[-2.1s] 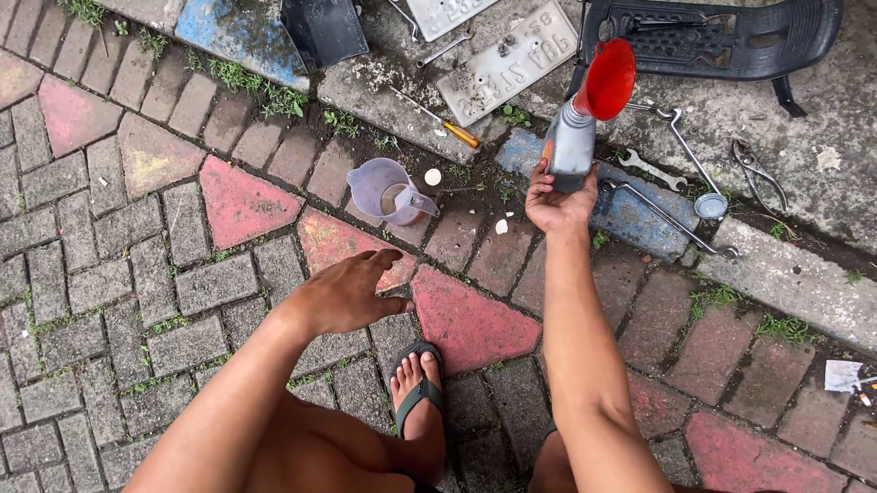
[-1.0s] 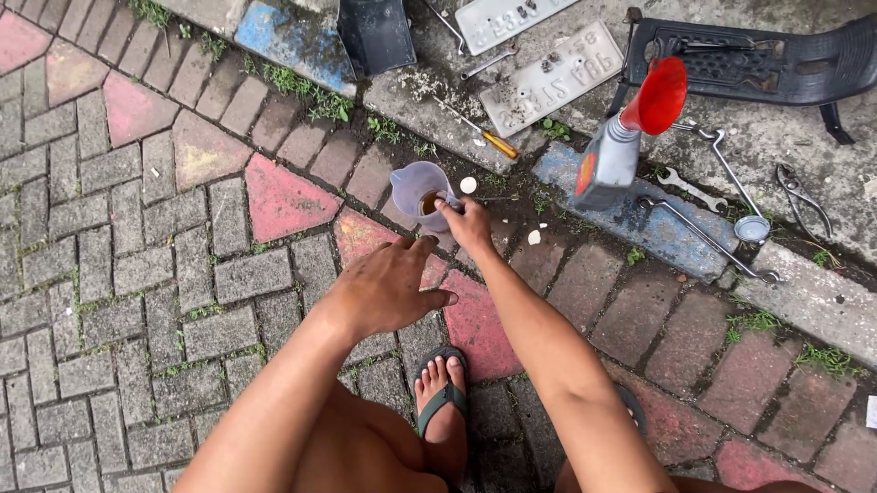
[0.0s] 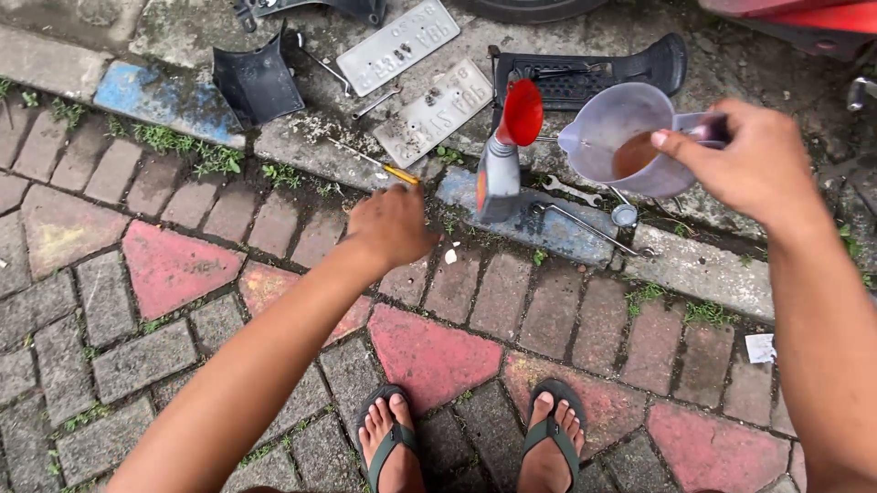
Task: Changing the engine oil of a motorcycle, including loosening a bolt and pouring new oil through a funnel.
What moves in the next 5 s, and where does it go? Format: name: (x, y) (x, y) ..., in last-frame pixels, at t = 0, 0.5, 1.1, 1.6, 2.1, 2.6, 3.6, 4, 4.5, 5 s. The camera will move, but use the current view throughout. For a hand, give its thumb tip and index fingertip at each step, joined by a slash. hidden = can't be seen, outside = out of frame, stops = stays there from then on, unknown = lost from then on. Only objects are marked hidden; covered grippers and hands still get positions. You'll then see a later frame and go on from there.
translucent plastic measuring jug: (630, 140) (592, 99) (559, 81) (547, 80) (549, 75) (586, 89) (571, 76) (555, 66) (544, 68) (545, 69)
left hand: (447, 237)/(415, 199) (507, 163)/(489, 112) (517, 159)/(497, 106) (518, 155)/(502, 108) (517, 158)/(506, 107) (520, 155)/(509, 113) (521, 149)/(511, 104) stops
right hand: (658, 140)/(691, 149) (611, 109)/(656, 117) (576, 98)/(624, 85) (555, 96)/(610, 77) (552, 91)/(602, 56) (604, 70)/(640, 78) (594, 84)/(643, 78) (572, 72)/(626, 45) (562, 82)/(609, 27) (566, 80)/(616, 46)

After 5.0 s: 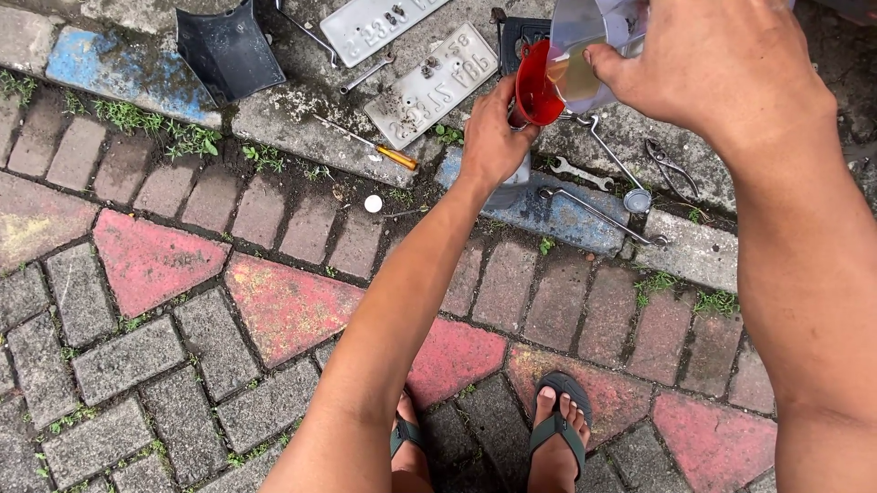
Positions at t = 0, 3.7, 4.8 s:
translucent plastic measuring jug: (591, 49) (556, 39) (569, 38)
right hand: (597, 56)/(659, 13) (601, 58)/(608, 44) (628, 70)/(640, 35)

